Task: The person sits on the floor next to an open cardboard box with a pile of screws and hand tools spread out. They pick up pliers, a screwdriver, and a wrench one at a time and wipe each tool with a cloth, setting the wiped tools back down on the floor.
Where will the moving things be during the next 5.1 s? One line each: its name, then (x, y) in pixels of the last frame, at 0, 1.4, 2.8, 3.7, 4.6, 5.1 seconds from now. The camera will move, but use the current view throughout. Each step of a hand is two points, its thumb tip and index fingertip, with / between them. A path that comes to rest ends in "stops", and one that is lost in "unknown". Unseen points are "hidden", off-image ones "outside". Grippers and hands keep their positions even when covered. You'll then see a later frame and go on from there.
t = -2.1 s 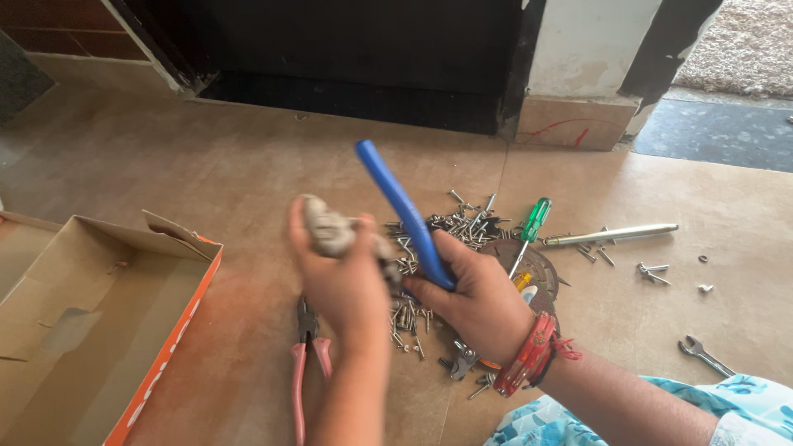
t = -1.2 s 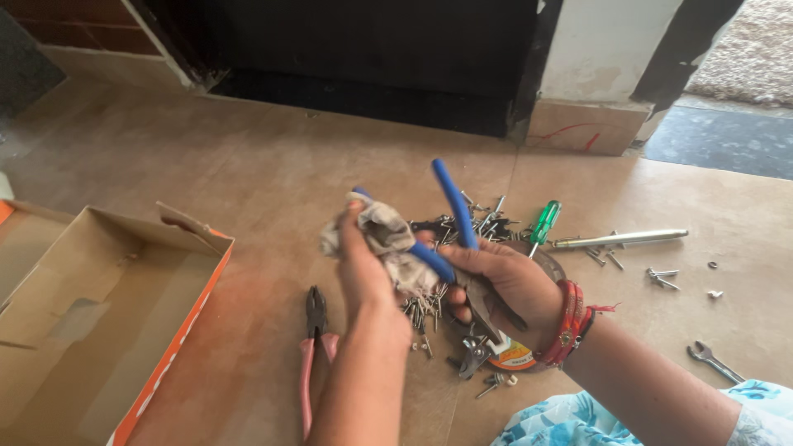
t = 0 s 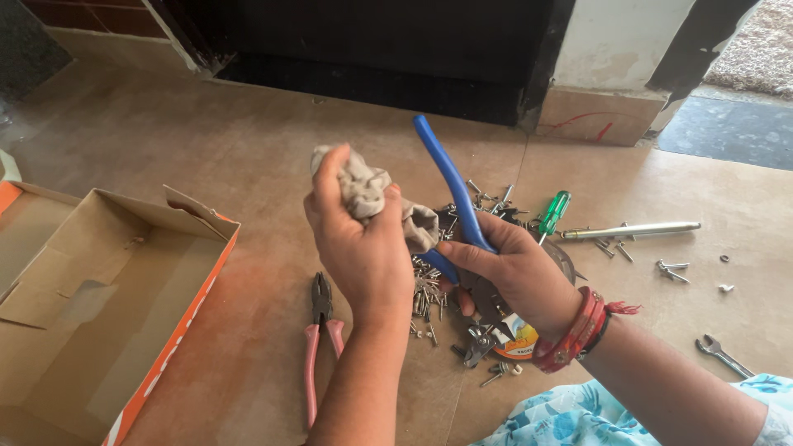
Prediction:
blue-handled crimping pliers: (463, 247) (494, 210) (495, 195) (468, 221) (482, 240) (474, 208)
beige cloth rag: (369, 195) (462, 228) (522, 240) (448, 216) (457, 234) (470, 233)
left hand: (393, 190)/(339, 150) (462, 206)/(468, 212) (512, 246)/(521, 200) (473, 203)/(461, 188) (473, 222)/(461, 200) (497, 225)/(494, 207)
right hand: (452, 247)/(449, 245) (489, 223)/(475, 218) (509, 207)/(485, 221) (474, 232)/(459, 255) (485, 225)/(464, 245) (478, 217)/(460, 235)

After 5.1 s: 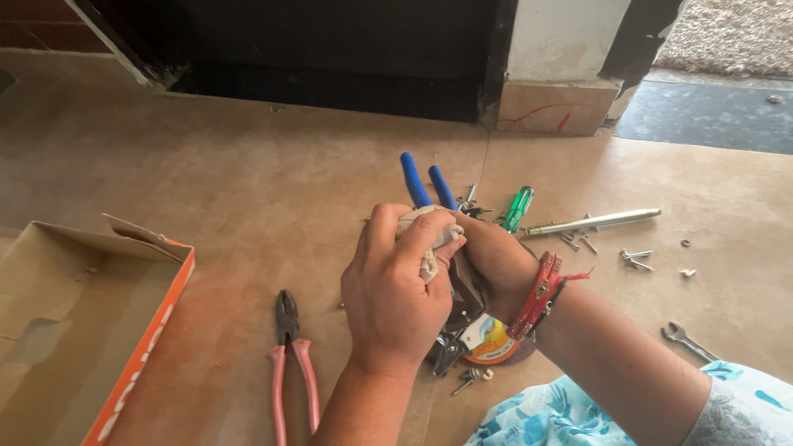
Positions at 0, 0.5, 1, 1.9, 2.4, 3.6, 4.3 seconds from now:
blue-handled crimping pliers: (444, 211) (500, 202) (432, 241) (478, 202) (471, 208) (416, 233) (432, 226)
beige cloth rag: (431, 242) (491, 263) (385, 216) (455, 231) (425, 228) (282, 214) (231, 198)
left hand: (459, 231)/(455, 213) (530, 232)/(529, 231) (411, 206)/(405, 183) (472, 226)/(432, 194) (428, 206)/(372, 169) (287, 196)/(232, 178) (264, 188)/(157, 146)
right hand: (448, 220)/(430, 239) (498, 188)/(491, 205) (434, 248)/(419, 275) (474, 216)/(452, 224) (463, 212)/(440, 225) (419, 254)/(387, 233) (439, 248)/(425, 242)

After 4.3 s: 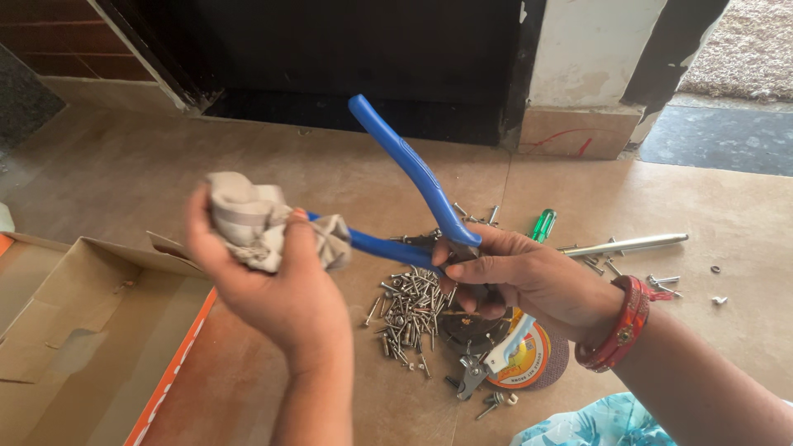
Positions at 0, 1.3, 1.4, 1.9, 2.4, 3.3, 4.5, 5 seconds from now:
blue-handled crimping pliers: (450, 249) (417, 289) (353, 246) (355, 259) (334, 254) (431, 297) (425, 276) (417, 296)
beige cloth rag: (266, 224) (338, 241) (422, 271) (435, 280) (424, 282) (398, 267) (394, 271) (321, 267)
left hand: (296, 215)/(206, 179) (363, 243)/(333, 217) (438, 258)/(417, 227) (445, 261)/(431, 245) (435, 262)/(426, 250) (409, 258)/(401, 247) (385, 239)/(371, 254) (280, 247)/(295, 251)
right hand: (458, 270)/(443, 264) (440, 332)/(424, 291) (439, 319)/(425, 282) (422, 322)/(414, 296) (424, 330)/(400, 291) (428, 342)/(420, 334) (454, 316)/(426, 281) (433, 331)/(418, 292)

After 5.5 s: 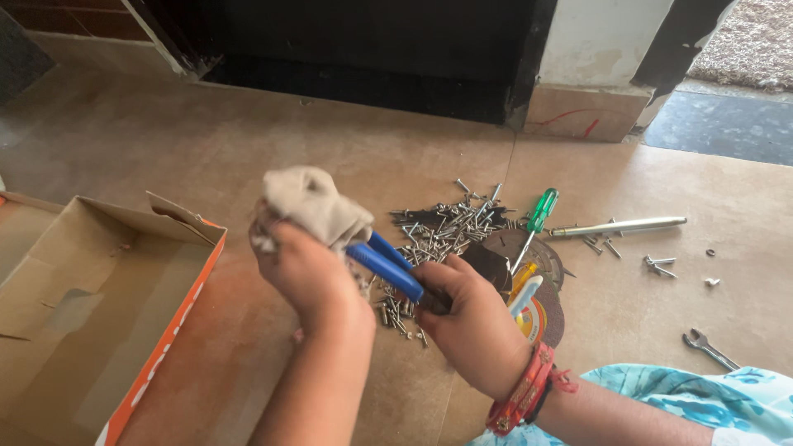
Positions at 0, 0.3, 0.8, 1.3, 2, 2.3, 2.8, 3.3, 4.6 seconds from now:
blue-handled crimping pliers: (406, 282) (425, 253) (425, 278) (445, 236) (397, 152) (410, 250) (458, 264) (479, 243) (533, 201)
beige cloth rag: (315, 211) (328, 197) (363, 208) (344, 196) (419, 204) (359, 226) (407, 202) (367, 170) (494, 223)
left hand: (277, 205)/(314, 204) (286, 170)/(317, 166) (309, 190)/(334, 190) (294, 160)/(318, 172) (459, 201)/(400, 185) (358, 190)/(322, 186) (402, 174)/(378, 145) (405, 159)/(341, 112) (488, 262)/(498, 208)
right hand: (418, 317)/(407, 288) (427, 295)/(425, 260) (414, 321)/(418, 291) (440, 283)/(433, 252) (437, 278)/(432, 236) (423, 310)/(413, 254) (445, 223)/(443, 251) (506, 170)/(505, 226) (501, 187)/(473, 191)

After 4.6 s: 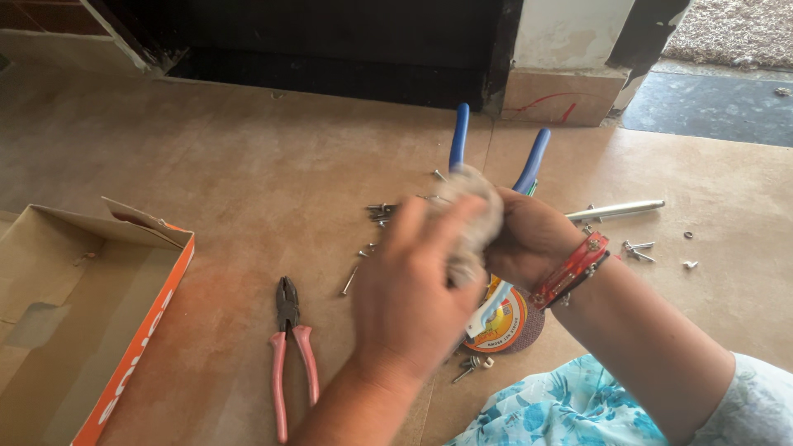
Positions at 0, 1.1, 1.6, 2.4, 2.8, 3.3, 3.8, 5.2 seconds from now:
blue-handled crimping pliers: (511, 196) (506, 195) (505, 182) (510, 173) (532, 186) (525, 192) (489, 203) (468, 183)
beige cloth rag: (467, 221) (492, 241) (497, 218) (488, 238) (487, 260) (492, 259) (472, 231) (451, 219)
left hand: (463, 261)/(471, 205) (494, 282)/(503, 245) (492, 268)/(504, 214) (488, 258)/(490, 209) (485, 260)/(503, 227) (484, 270)/(509, 243) (457, 247)/(467, 226) (444, 232)/(463, 161)
right hand: (477, 182)/(450, 187) (489, 169)/(470, 165) (501, 167)/(479, 176) (502, 183)/(478, 196) (522, 150)/(513, 150) (501, 163)/(493, 179) (460, 180)/(420, 183) (477, 172)/(423, 164)

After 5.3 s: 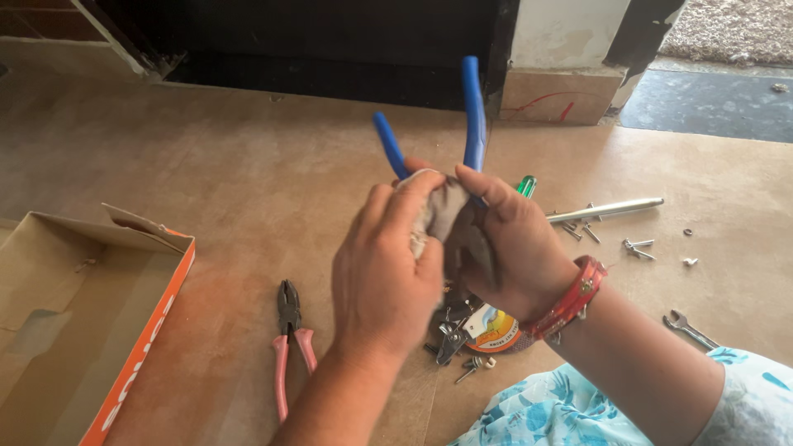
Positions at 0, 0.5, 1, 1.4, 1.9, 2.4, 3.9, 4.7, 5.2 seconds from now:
blue-handled crimping pliers: (462, 181) (486, 191) (512, 177) (509, 177) (513, 186) (491, 170) (451, 245) (386, 173) (399, 173)
beige cloth rag: (439, 216) (458, 246) (437, 179) (434, 214) (476, 221) (453, 201) (410, 183) (425, 188) (432, 193)
left hand: (432, 229)/(444, 165) (440, 252)/(458, 231) (451, 222)/(406, 137) (431, 229)/(424, 181) (445, 260)/(472, 199) (444, 221)/(430, 154) (421, 190)/(385, 124) (458, 200)/(422, 156) (448, 214)/(413, 168)
right hand: (468, 172)/(411, 168) (501, 159)/(496, 182) (503, 151)/(470, 136) (499, 178)/(483, 143) (507, 180)/(498, 146) (481, 168)/(457, 167) (438, 212)/(427, 229) (436, 211)/(412, 207) (445, 198)/(420, 202)

